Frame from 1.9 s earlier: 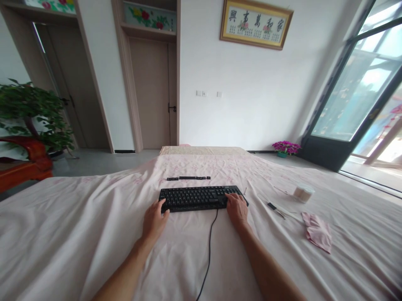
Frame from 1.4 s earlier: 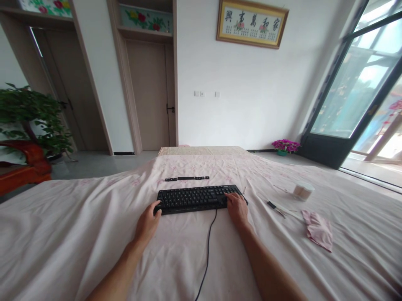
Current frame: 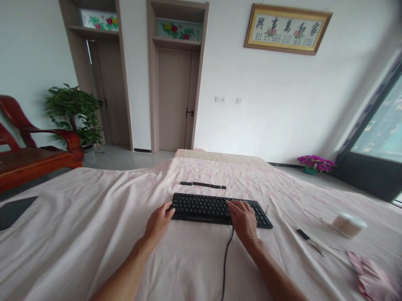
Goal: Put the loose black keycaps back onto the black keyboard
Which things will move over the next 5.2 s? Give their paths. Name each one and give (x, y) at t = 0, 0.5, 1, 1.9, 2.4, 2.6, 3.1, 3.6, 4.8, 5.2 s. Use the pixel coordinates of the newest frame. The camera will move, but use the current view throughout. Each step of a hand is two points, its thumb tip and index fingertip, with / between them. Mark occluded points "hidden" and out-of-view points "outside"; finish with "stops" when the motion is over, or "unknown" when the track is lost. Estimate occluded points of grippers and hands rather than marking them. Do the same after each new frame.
small black keycap: (182, 182) (182, 182) (180, 182) (171, 211) (170, 211) (169, 212) (170, 211) (170, 212) hidden hidden
left hand: (172, 210)/(173, 203) (166, 207)/(171, 203) (165, 206)/(171, 203) (160, 202)/(165, 198) (162, 203)/(167, 198) stops
right hand: (231, 208)/(226, 201) (186, 183)/(185, 183) (182, 181)/(180, 182) (172, 213)/(169, 213) (170, 213)/(168, 214) (170, 213)/(167, 215) (172, 210)/(168, 212) (173, 211)/(170, 217) (192, 186)/(188, 183) (186, 181)/(184, 181)

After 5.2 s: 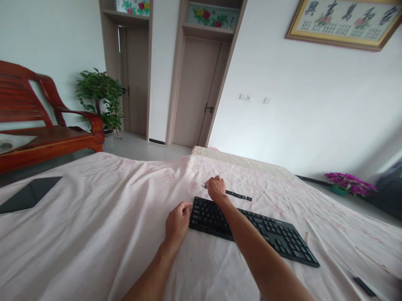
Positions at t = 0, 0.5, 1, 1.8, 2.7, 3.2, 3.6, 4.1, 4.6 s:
small black keycap: (206, 186) (202, 185) (201, 221) (200, 225) hidden hidden hidden hidden hidden
small black keycap: (211, 189) (211, 189) (211, 189) (211, 189) (211, 189) (211, 186) (209, 187) (208, 221) (207, 226)
right hand: (209, 185)/(206, 185) (205, 186)/(202, 186) (203, 225)/(198, 221) (205, 226)/(200, 232) (215, 216)/(205, 216) (214, 187)/(210, 189) (211, 187)/(208, 188) (213, 224)/(207, 219) (211, 229)/(204, 228)

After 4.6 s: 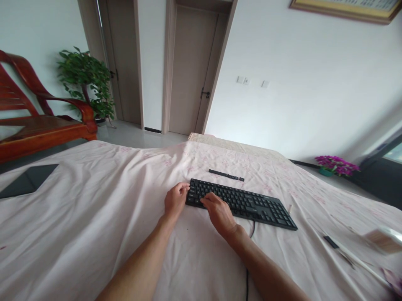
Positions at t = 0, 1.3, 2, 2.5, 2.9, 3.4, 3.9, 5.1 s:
long black space bar keycap: (218, 172) (218, 172) (218, 172) (218, 172) (218, 172) (218, 172) (216, 170) (217, 207)
left hand: (185, 190)/(189, 186) (185, 190)/(189, 186) (185, 190)/(189, 186) (185, 190)/(189, 187) (185, 190)/(189, 187) (186, 190)/(190, 187) (185, 189)/(189, 186) (206, 197)/(207, 195)
right hand: (206, 203)/(199, 203) (204, 202)/(202, 207) (205, 204)/(201, 207) (205, 207)/(201, 208) (224, 192)/(214, 190) (229, 174)/(224, 172) (221, 172)/(217, 171) (226, 215)/(220, 210)

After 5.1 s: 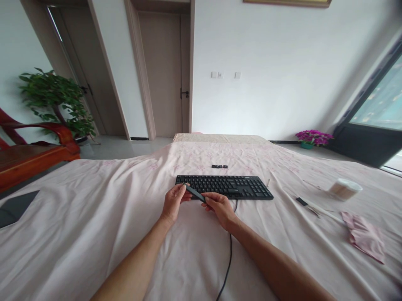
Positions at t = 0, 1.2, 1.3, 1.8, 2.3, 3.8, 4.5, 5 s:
long black space bar keycap: (195, 193) (203, 195) stops
left hand: (185, 187)/(188, 186) (191, 194)/(193, 193) (192, 194)/(194, 193) (195, 195)/(196, 193) (195, 196)/(196, 193) (196, 196)/(197, 194) (195, 196)/(197, 195) (195, 198)/(201, 194)
right hand: (204, 198)/(201, 196) (214, 192)/(211, 192) (214, 191)/(211, 191) (215, 193)/(212, 191) (216, 195)/(211, 194) (217, 195)/(212, 194) (217, 195)/(212, 197) (221, 199)/(211, 198)

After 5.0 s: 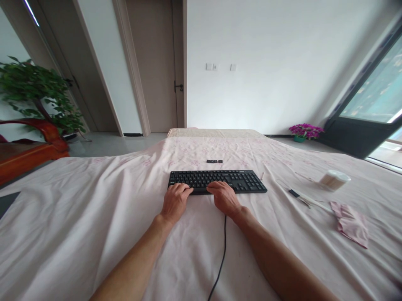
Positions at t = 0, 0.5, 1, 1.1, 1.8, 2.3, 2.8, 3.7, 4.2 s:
small black keycap: (209, 161) (209, 161) (209, 161) (209, 161) (209, 161) (207, 160) (204, 159) (214, 187) (214, 187)
left hand: (189, 194)/(195, 189) (189, 195)/(195, 190) (183, 192)/(192, 189) (183, 193)/(192, 190) (168, 186)/(170, 176) stops
right hand: (215, 193)/(206, 193) (216, 194)/(206, 193) (215, 193)/(205, 193) (215, 192)/(205, 192) (217, 164)/(214, 164) (208, 160)/(208, 160) (206, 160)/(204, 160) (217, 189)/(212, 188) (218, 188)/(213, 187)

